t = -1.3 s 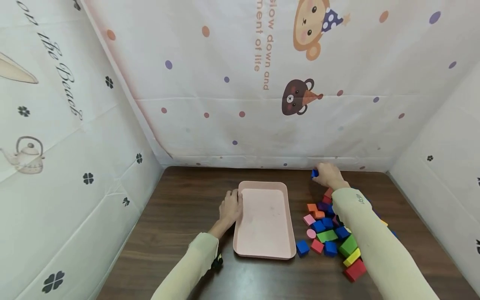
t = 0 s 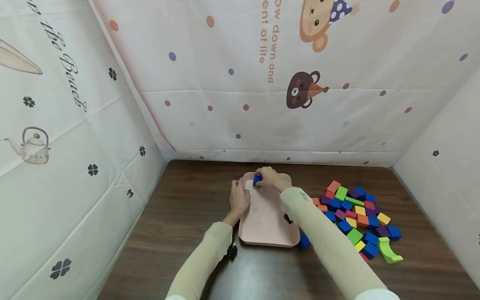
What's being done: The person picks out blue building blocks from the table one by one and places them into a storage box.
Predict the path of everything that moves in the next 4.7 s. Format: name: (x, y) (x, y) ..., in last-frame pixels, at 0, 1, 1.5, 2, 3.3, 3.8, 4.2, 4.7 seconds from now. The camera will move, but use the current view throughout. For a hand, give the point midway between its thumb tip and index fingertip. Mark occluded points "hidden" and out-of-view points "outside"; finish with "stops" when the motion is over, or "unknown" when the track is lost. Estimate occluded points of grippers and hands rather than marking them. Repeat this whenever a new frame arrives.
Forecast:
blue cube block: (305, 242) (305, 242) (305, 242) (305, 242) (342, 265) (341, 253) (336, 241) (299, 192)
left hand: (246, 184) (246, 184) (246, 185) (245, 194) stops
right hand: (258, 180) (259, 181) (294, 188) (309, 246) (348, 268) (347, 256) (343, 243) (300, 195)

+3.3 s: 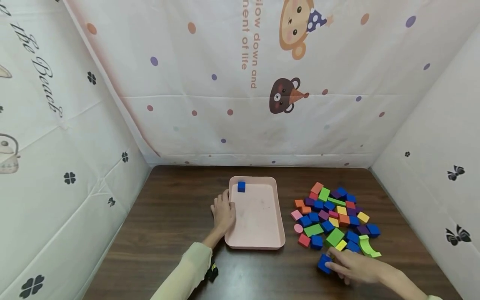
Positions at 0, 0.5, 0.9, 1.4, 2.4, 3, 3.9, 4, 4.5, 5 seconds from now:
blue cube block: (325, 263) (324, 253) (319, 241) (283, 194) (247, 185) stops
right hand: (330, 266) (329, 255) (325, 242) (284, 197) (249, 186) (245, 184) (331, 186) (329, 191) (320, 199) (322, 200)

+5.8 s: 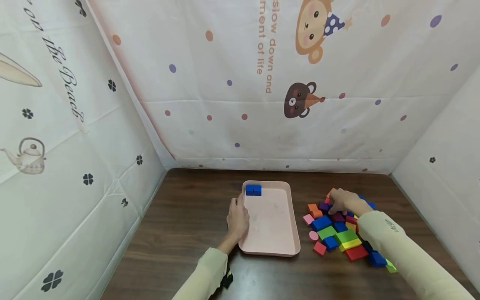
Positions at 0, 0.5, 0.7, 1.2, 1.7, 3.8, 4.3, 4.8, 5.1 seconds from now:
blue cube block: (332, 208) (323, 189) (319, 182) (279, 168) (266, 182) (264, 192) stops
right hand: (335, 211) (332, 198) (320, 182) (280, 170) (267, 184) unknown

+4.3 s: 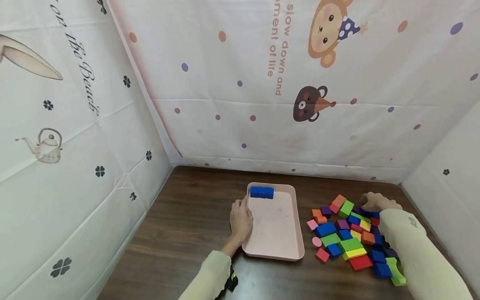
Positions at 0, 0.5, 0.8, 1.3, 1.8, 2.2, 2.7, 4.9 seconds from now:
blue cube block: hidden hidden (353, 183) (303, 171) (279, 186) (278, 192) stops

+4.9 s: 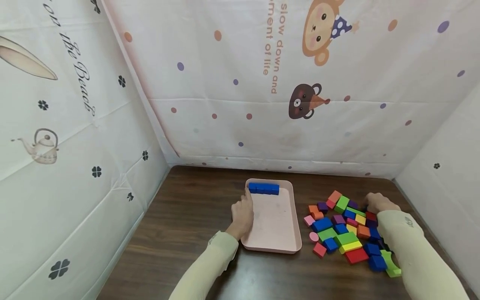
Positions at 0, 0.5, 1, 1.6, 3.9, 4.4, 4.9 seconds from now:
blue cube block: hidden (320, 169) (284, 181) (280, 189) stops

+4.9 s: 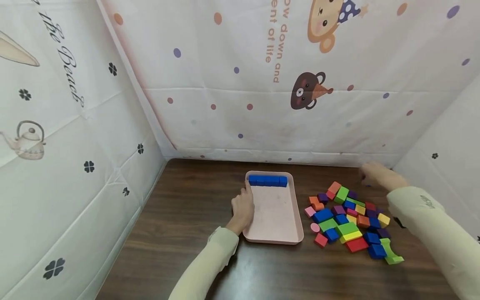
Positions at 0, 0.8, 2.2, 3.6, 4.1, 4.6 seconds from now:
blue cube block: hidden (272, 177) (261, 186) stops
blue cube block: (374, 223) (374, 223) (374, 223) (374, 223) (365, 206) (356, 189)
right hand: (363, 182) (273, 180) (303, 165) unknown

